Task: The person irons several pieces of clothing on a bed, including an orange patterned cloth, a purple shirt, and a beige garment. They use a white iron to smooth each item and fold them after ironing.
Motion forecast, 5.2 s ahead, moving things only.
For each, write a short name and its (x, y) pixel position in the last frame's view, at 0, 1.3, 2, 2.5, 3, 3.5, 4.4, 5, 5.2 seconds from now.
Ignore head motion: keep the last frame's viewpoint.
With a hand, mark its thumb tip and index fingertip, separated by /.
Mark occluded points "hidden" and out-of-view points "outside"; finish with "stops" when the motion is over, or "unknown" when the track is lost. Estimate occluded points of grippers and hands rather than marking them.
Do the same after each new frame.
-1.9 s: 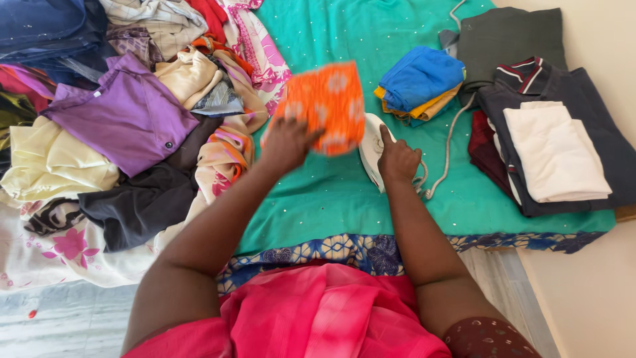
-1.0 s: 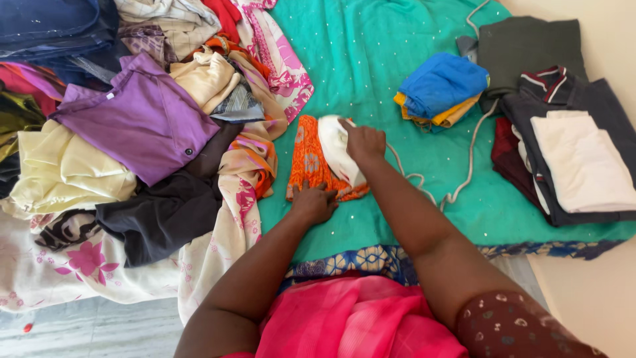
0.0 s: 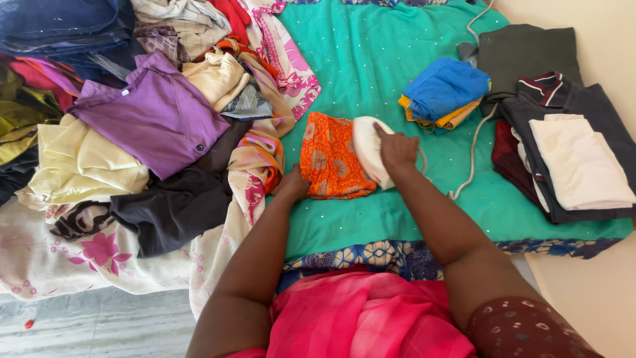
white iron: (375, 151) (414, 156) stops
left hand: (310, 182)/(294, 161) (290, 164)/(280, 163) (300, 124)/(297, 126) (296, 116)/(292, 117) (299, 119)/(299, 122) (296, 121)/(294, 121) (289, 117)/(289, 121) (295, 165)/(286, 169) (285, 165)/(278, 163)
right hand: (391, 137)/(376, 124) (367, 155)/(371, 150) (355, 133)/(359, 132) (360, 125)/(362, 126) (357, 124)/(359, 125) (355, 127)/(357, 126) (358, 127)/(362, 130) (358, 148)/(364, 147) (365, 148)/(370, 147)

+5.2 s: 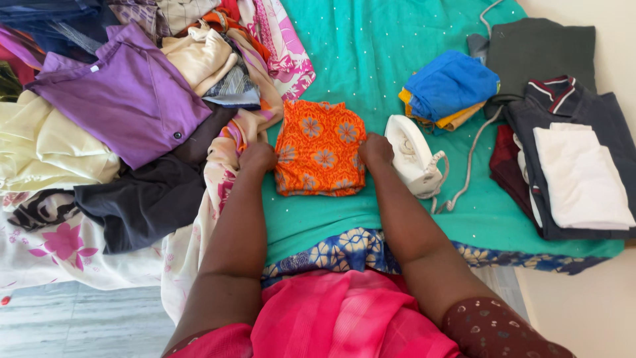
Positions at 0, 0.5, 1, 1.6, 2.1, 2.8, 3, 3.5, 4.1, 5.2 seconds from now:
orange patterned cloth: (320, 149) (320, 155) (321, 154) (320, 157) (310, 156) (314, 156) (312, 148) (320, 155) (318, 151) (340, 144)
white iron: (413, 156) (413, 156) (413, 156) (394, 143) (343, 133) (316, 148) (343, 174) (406, 169) (404, 163) (404, 163)
left hand: (278, 156)/(271, 153) (285, 183)/(275, 181) (283, 188)/(272, 188) (304, 188)/(284, 189) (298, 185)/(287, 186) (296, 186)/(284, 187) (299, 189)/(287, 189) (304, 160)/(302, 160) (302, 167)/(303, 161) (308, 145)/(314, 152)
right hand: (363, 143)/(367, 142) (359, 157)/(372, 162) (358, 166)/(376, 162) (405, 138)/(405, 107) (351, 130)/(344, 98) (331, 145)/(313, 118) (365, 168)/(341, 146) (388, 167)/(382, 140) (326, 145)/(334, 124) (365, 146)/(362, 117)

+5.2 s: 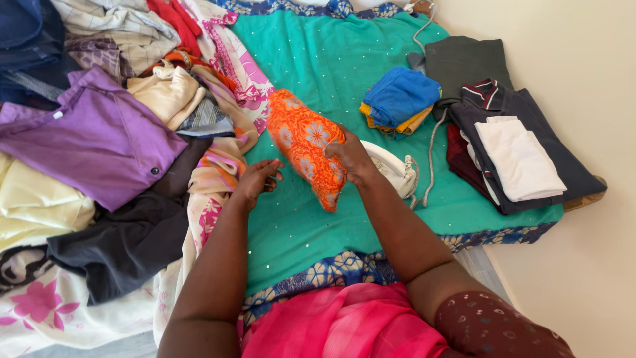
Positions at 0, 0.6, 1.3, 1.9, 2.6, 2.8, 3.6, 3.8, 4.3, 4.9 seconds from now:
orange patterned cloth: (307, 147) (360, 29) (352, 58) stops
white iron: (390, 169) (390, 169) (390, 169) (390, 169) (353, 164) (370, 163) stops
purple buttoned shirt: (89, 134) (89, 134) (89, 134) (89, 134) (89, 134) (84, 134) (293, 163) (272, 191) (275, 188) (245, 182)
left hand: (276, 162)/(282, 168) (273, 171)/(278, 178) (272, 179)/(275, 183) (272, 182)/(272, 185) (231, 145)/(222, 150) (166, 155)/(144, 140) (210, 131)/(222, 127) (242, 146)/(243, 138) (307, 214)/(297, 168) (204, 182)/(203, 146)
right hand: (329, 153)/(321, 128) (347, 60)/(347, 35) (369, 105)/(384, 80) (368, 137)/(371, 110) (353, 176)/(344, 154) (323, 211)/(314, 198) (351, 170)/(329, 176) (355, 166)/(324, 165) (315, 200)/(308, 178) (295, 181)/(288, 148)

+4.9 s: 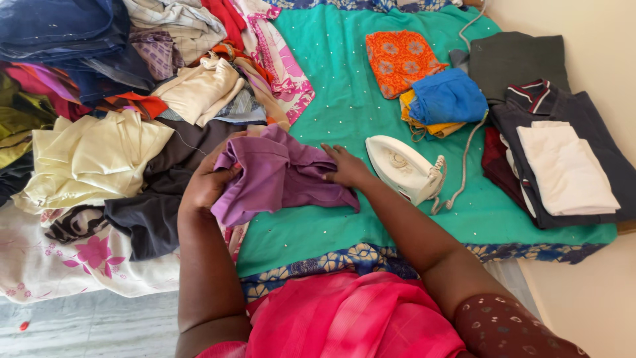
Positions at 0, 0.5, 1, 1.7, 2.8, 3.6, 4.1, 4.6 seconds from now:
white iron: (403, 170) (403, 170) (400, 162) (310, 164) (369, 130) (428, 163) stops
purple buttoned shirt: (278, 174) (269, 91) (301, 137) (306, 134) (296, 145) (301, 143) (314, 131) (351, 125)
left hand: (241, 170)/(244, 137) (186, 117)/(187, 81) (282, 169)/(284, 152) (284, 203)/(261, 157) (282, 204)/(263, 159) (310, 212)/(293, 200) (271, 173)/(273, 169) (223, 115)/(221, 109)
right hand: (326, 177)/(323, 144) (380, 78)/(379, 65) (413, 172)/(414, 141) (330, 161)/(309, 143) (386, 126)/(373, 107) (369, 121)/(391, 109) (409, 78)/(406, 83) (516, 12)/(492, 25)

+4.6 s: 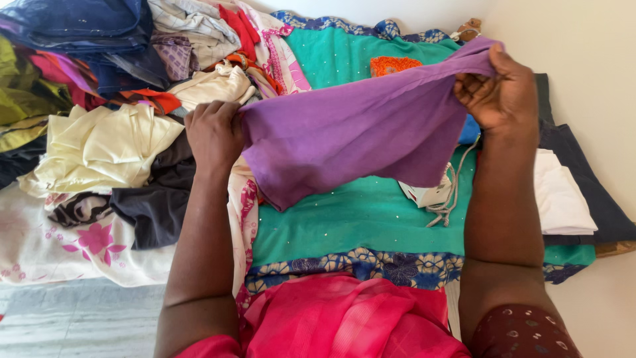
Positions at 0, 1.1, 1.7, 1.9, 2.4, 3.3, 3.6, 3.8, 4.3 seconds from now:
white iron: (429, 190) (414, 169) (410, 174) (418, 171) (349, 131) (341, 157) (375, 158) (357, 148) (286, 151)
purple buttoned shirt: (358, 129) (318, 166) (318, 169) (322, 165) (313, 167) (304, 173) (310, 168) (306, 170) (313, 172)
left hand: (238, 114)/(237, 108) (270, 195)/(264, 184) (298, 166)/(300, 142) (275, 141)/(273, 136) (287, 153)/(282, 141) (261, 177)/(259, 148) (264, 176)/(260, 147) (262, 176)/(256, 145) (261, 178)/(246, 144)
right hand: (501, 45)/(481, 54) (425, 172)/(435, 163) (422, 175)/(430, 161) (429, 174)/(436, 154) (368, 128)/(360, 108) (341, 146)/(329, 130) (373, 149)/(368, 130) (357, 141)/(352, 119) (289, 141)/(277, 125)

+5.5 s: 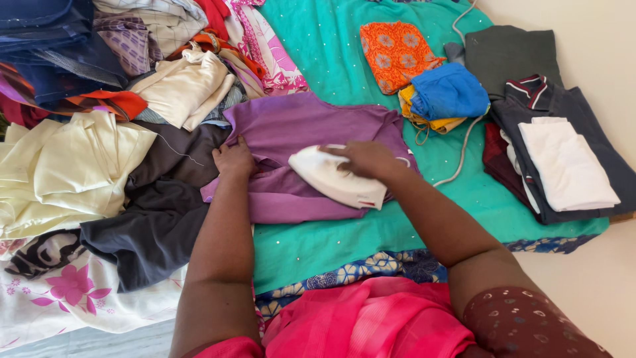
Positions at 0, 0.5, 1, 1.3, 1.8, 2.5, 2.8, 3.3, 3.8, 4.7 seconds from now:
white iron: (337, 177) (413, 172) (460, 169) (468, 174) stops
purple buttoned shirt: (310, 157) (310, 159) (311, 157) (313, 159) (317, 158) (322, 147) (325, 140) (318, 142) (318, 143) (330, 181)
left hand: (257, 171)/(238, 134) (260, 171)/(239, 133) (259, 163)/(247, 140) (306, 169)/(302, 151) (378, 216)/(384, 174) (337, 171)/(365, 156) (297, 147)/(320, 120) (254, 155)/(262, 132) (276, 185)/(282, 162) (251, 255)/(251, 246)
right hand: (338, 172)/(320, 149) (415, 166)/(400, 145) (436, 169)/(437, 143) (402, 206)/(387, 185) (409, 181)/(408, 175) (418, 176)/(417, 171) (420, 175)/(419, 172) (413, 179)/(412, 173) (413, 180)/(413, 174) (438, 210)/(429, 203)

